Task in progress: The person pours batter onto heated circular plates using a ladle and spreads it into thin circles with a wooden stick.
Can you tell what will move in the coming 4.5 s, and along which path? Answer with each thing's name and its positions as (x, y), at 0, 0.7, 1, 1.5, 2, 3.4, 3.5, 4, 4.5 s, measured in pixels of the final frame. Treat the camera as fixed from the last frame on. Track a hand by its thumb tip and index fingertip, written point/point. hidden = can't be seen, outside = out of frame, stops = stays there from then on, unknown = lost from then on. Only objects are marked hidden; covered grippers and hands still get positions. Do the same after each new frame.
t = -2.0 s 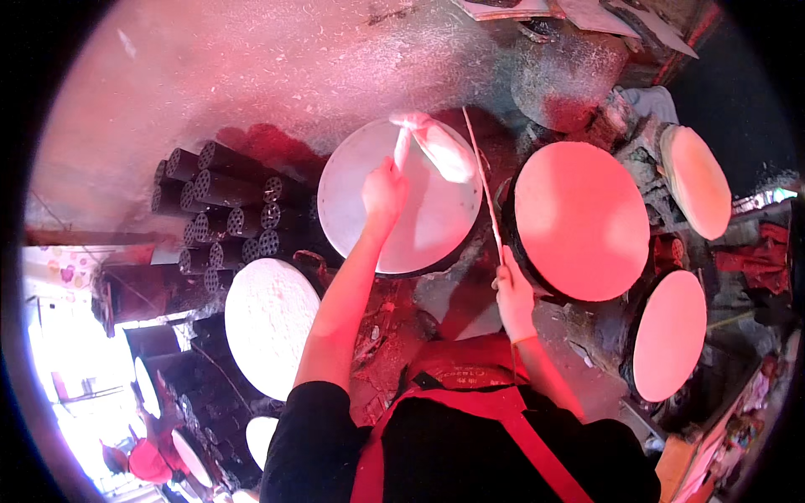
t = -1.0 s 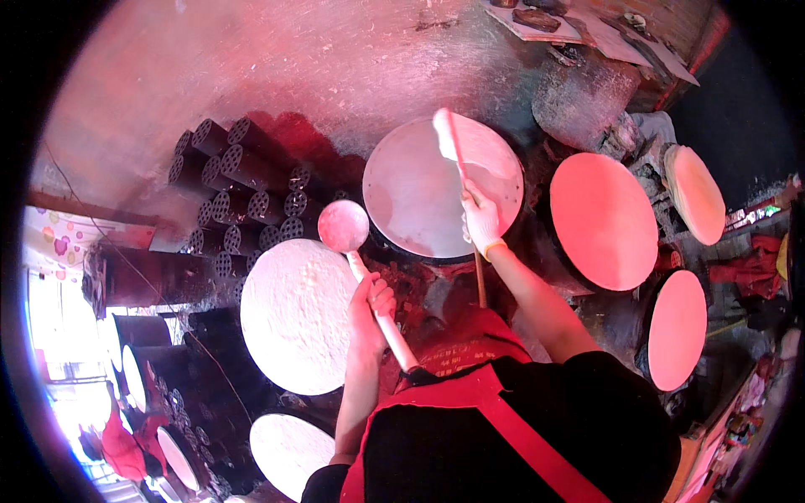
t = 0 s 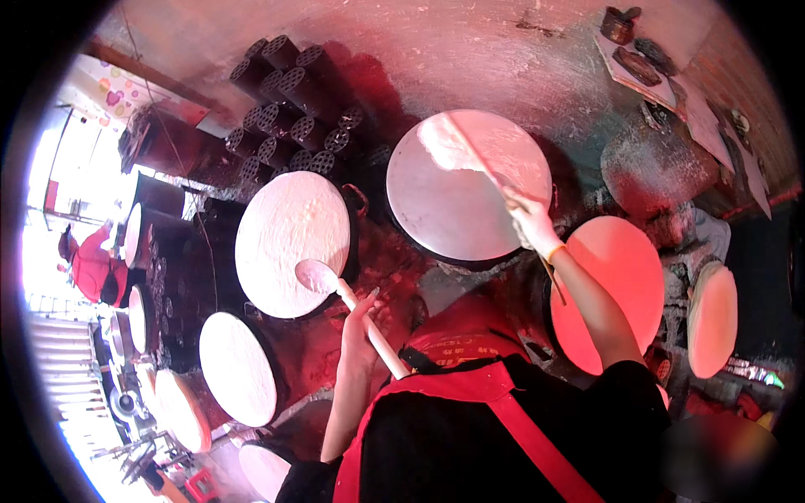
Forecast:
metal ladle with a pale handle: (352, 303) (372, 330) (369, 339) (347, 305) (279, 355) (364, 340) (376, 340) (387, 325) (394, 329)
long flat wooden stick: (506, 196) (488, 207) (491, 217) (489, 273) (384, 213) (508, 266) (523, 257) (495, 256) (498, 241)
left hand: (371, 298)/(376, 300) (398, 332)/(396, 317) (395, 344)/(393, 328) (368, 322)/(372, 306) (300, 374)/(301, 357) (389, 364)/(392, 352) (401, 364)/(402, 355) (399, 342)/(401, 343) (400, 347)/(403, 345)
right hand: (513, 209)/(506, 195) (533, 224)/(517, 216) (528, 233)/(512, 223) (523, 313)/(518, 297) (386, 211)/(383, 203) (519, 294)/(516, 275) (530, 272)/(528, 254) (488, 273)/(501, 251) (499, 250)/(504, 231)

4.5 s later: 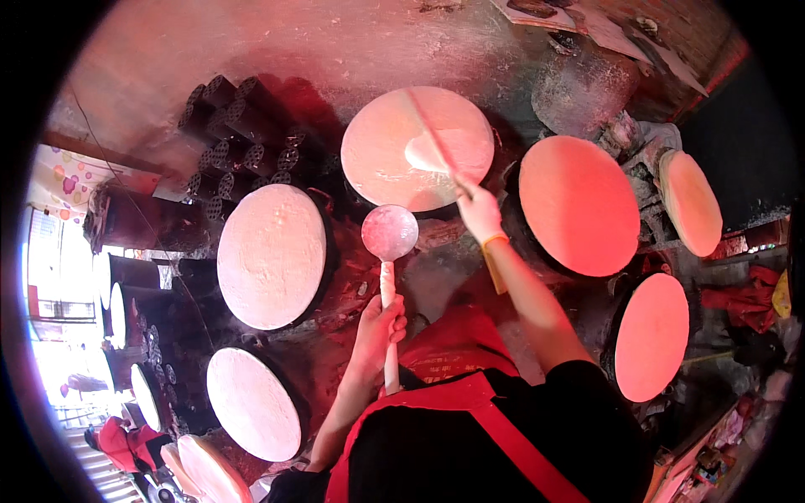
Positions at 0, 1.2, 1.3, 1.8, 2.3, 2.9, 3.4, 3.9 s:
metal ladle with a pale handle: (387, 284) (389, 210) (398, 213) (354, 290) (400, 331) (505, 354) (481, 365) (432, 302)
long flat wooden stick: (457, 182) (439, 239) (439, 233) (478, 211) (511, 276) (603, 275) (552, 262) (543, 272)
left hand: (399, 300)/(402, 299) (405, 214)/(404, 212) (403, 201)/(402, 203) (364, 293)/(359, 298) (404, 336)/(400, 337) (503, 359)/(509, 353) (482, 367)/(490, 362) (435, 306)/(442, 302)
right hand: (461, 190)/(460, 173) (449, 256)/(443, 246) (453, 250)/(447, 235) (481, 235)/(488, 218) (511, 318)/(519, 314) (615, 303)/(618, 304) (567, 274)/(573, 246) (590, 273)/(588, 262)

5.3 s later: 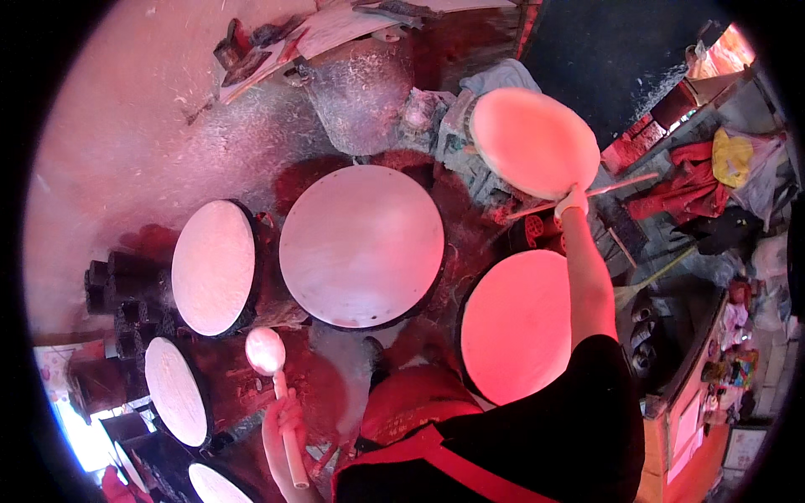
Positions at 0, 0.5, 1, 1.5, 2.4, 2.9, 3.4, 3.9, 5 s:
metal ladle with a pale handle: (280, 390) (333, 471) outside outside outside outside outside outside (463, 247)
long flat wooden stick: (581, 197) (560, 195) outside outside outside outside outside (453, 437) (529, 321)
large thin round pancake: (535, 142) (584, 148) stops
left hand: (282, 404)/(287, 392) (331, 481)/(336, 469) outside outside outside outside outside outside (462, 260)/(456, 250)
right hand: (577, 182)/(574, 186) (549, 184)/(541, 182) outside outside outside outside outside (492, 435)/(474, 430) (535, 343)/(535, 318)

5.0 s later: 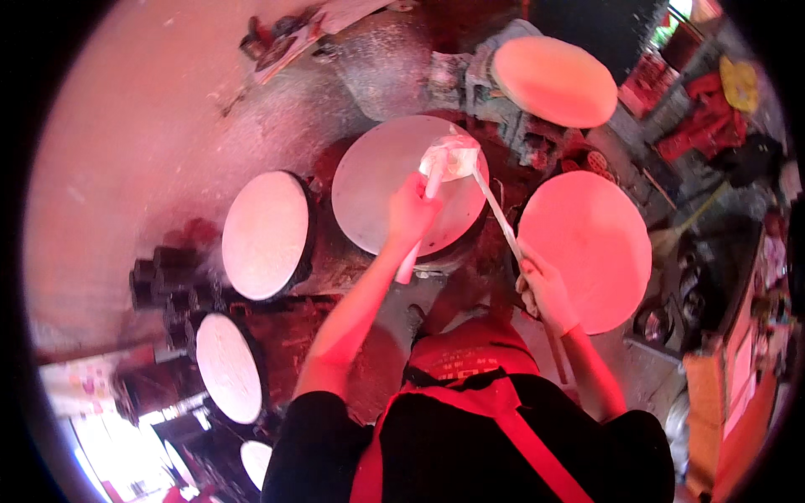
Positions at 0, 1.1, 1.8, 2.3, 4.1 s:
metal ladle with a pale handle: (433, 186) (319, 266) (326, 283) (343, 304) (349, 327)
long flat wooden stick: (516, 249) (427, 199) (428, 203) (427, 192) (481, 210)
left hand: (435, 199)/(427, 190) (337, 282)/(337, 284) (345, 292)/(347, 292) (363, 309)/(364, 306) (365, 333)/(370, 325)
right hand: (525, 271)/(523, 246) (426, 198)/(430, 184) (439, 221)/(436, 204) (428, 193)/(423, 183) (489, 217)/(480, 209)

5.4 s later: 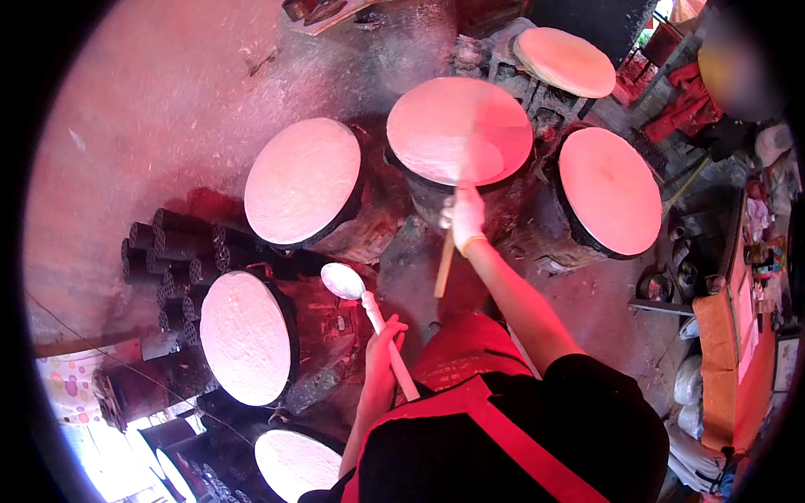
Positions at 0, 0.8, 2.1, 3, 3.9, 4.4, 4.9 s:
metal ladle with a pale handle: (375, 317) (439, 288) (452, 240) (448, 222) (438, 282) (397, 251) (476, 228)
long flat wooden stick: (459, 195) (515, 180) (517, 180) (509, 242) (541, 177) (525, 175) (556, 185)
left hand: (394, 326)/(403, 326) (463, 298)/(463, 294) (463, 244)/(462, 249) (453, 221)/(450, 226) (441, 286)/(448, 282) (407, 257)/(408, 257) (475, 234)/(485, 230)
right hand: (460, 187)/(453, 182) (534, 194)/(521, 188) (532, 191)/(523, 181) (529, 251)/(525, 235) (530, 193)/(531, 183) (514, 186)/(517, 174) (562, 203)/(569, 191)

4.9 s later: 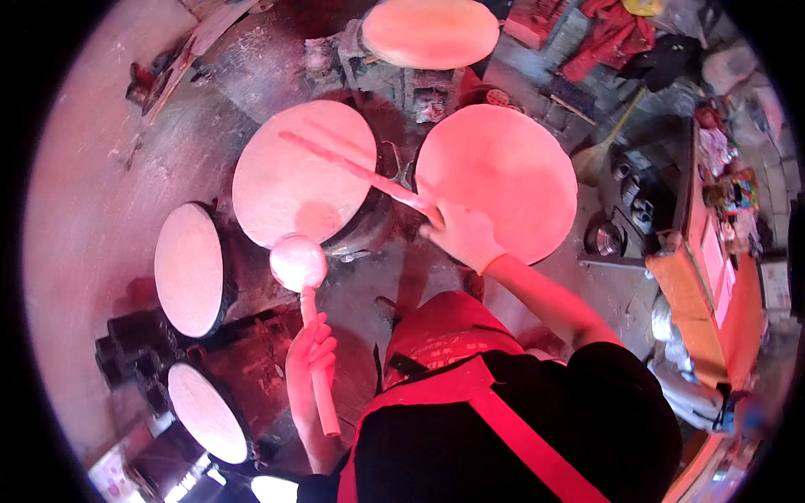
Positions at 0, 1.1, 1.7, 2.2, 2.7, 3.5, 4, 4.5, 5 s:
metal ladle with a pale handle: (309, 317) (399, 293) (317, 205) (419, 231) (545, 183) (499, 163) (479, 229) (488, 331) (507, 364)
long flat wooden stick: (421, 206) (556, 2) (515, 55) (553, 86) (618, 202) (569, 222) (570, 210) (536, 209) (527, 214)
large thin round pancake: (497, 184) (511, 30) (435, 34) (430, 29) stops
left hand: (309, 324)/(320, 315) (400, 297)/(411, 286) (323, 211)/(333, 209) (433, 229)/(434, 225) (548, 197)/(537, 189) (501, 182)/(497, 183) (484, 228)/(489, 234) (500, 322)/(499, 335) (509, 351)/(515, 353)
right hand: (431, 228)/(440, 208) outside (502, 53)/(501, 56) (565, 94)/(555, 104) (634, 220)/(625, 200) (571, 232)/(566, 214) (571, 229)/(566, 212) (555, 222)/(542, 204) (540, 217)/(524, 206)

